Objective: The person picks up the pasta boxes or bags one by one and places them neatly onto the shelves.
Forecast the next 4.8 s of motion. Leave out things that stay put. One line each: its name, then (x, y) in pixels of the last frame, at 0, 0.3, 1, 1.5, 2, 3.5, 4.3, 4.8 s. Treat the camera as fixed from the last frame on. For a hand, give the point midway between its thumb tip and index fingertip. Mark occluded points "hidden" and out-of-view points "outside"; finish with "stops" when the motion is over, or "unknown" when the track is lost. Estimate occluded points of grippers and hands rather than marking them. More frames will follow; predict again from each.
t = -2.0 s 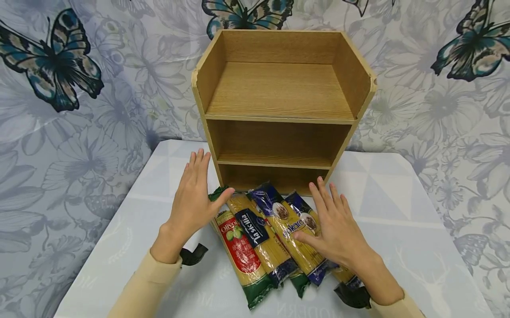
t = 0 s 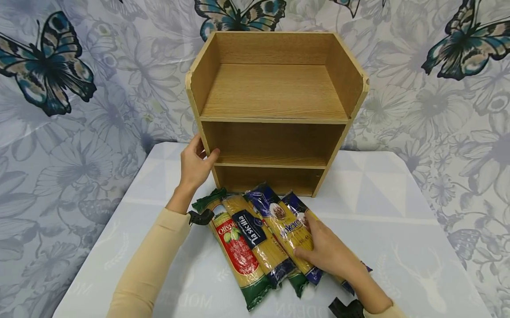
blue and yellow Ankara spaghetti bag: (288, 233) (288, 233) (287, 233) (288, 233) (289, 233) (293, 245) (307, 247) (317, 236)
right hand: (300, 230) (300, 237) (299, 244) (300, 248) (299, 249) (305, 257) (315, 266) (323, 257)

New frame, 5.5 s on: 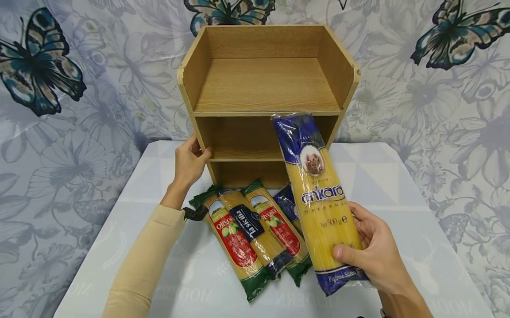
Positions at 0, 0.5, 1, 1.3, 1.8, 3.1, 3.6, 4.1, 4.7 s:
blue and yellow Ankara spaghetti bag: (322, 202) (327, 180) (327, 163) (328, 154) (329, 142) (327, 117) (325, 111) stops
right hand: (329, 223) (331, 203) (332, 184) (334, 175) (334, 161) (331, 131) (330, 126) (336, 139) (336, 141)

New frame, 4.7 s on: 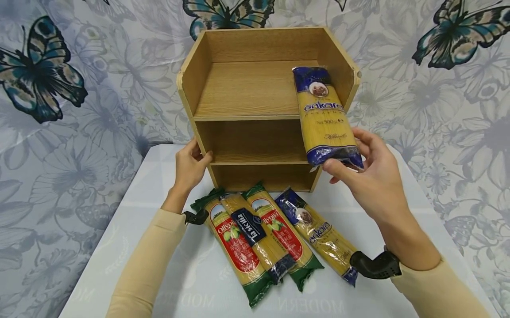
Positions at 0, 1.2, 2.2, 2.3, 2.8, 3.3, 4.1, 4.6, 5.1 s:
blue and yellow Ankara spaghetti bag: (324, 114) (319, 99) (316, 89) stops
right hand: (336, 144) (334, 127) (331, 116) (331, 115) (332, 112) (333, 116) (338, 159) (330, 179) (327, 198)

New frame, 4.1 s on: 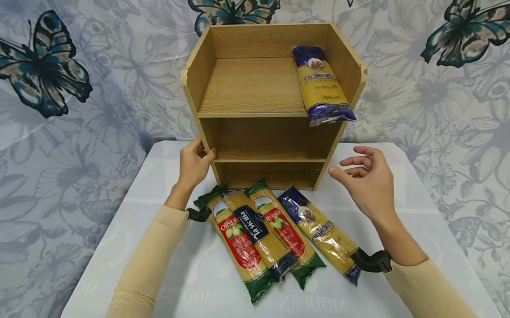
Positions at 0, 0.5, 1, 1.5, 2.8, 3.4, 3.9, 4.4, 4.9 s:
right hand: (343, 159) (334, 178) (331, 197) (330, 213) (335, 242) (337, 249) stops

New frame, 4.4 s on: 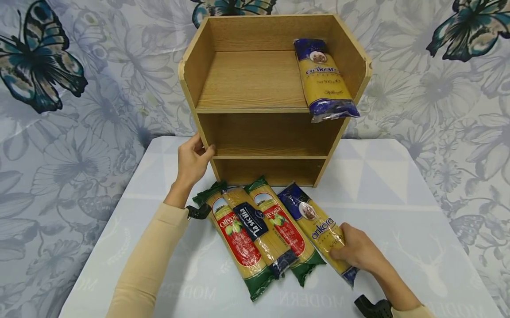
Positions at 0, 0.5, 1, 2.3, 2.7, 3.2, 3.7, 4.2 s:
blue and yellow Ankara spaghetti bag: (324, 232) (323, 232) (324, 232) (327, 236) (329, 235) (329, 232) (329, 229) (331, 225)
right hand: (335, 249) (334, 250) (335, 248) (340, 247) (342, 247) (340, 246) (343, 245) (347, 241)

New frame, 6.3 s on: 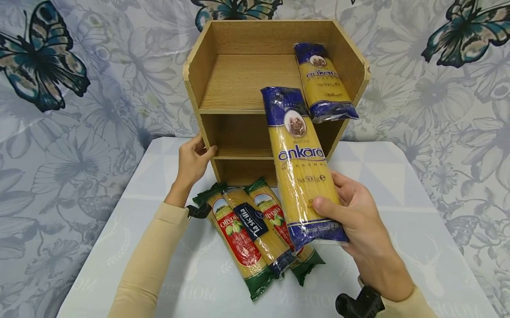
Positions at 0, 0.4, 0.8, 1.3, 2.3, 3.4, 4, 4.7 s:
blue and yellow Ankara spaghetti bag: (302, 164) (297, 152) (293, 141) (287, 136) (290, 124) (287, 109) stops
right hand: (310, 183) (304, 169) (297, 158) (289, 160) (297, 147) (299, 133) (300, 148) (300, 139)

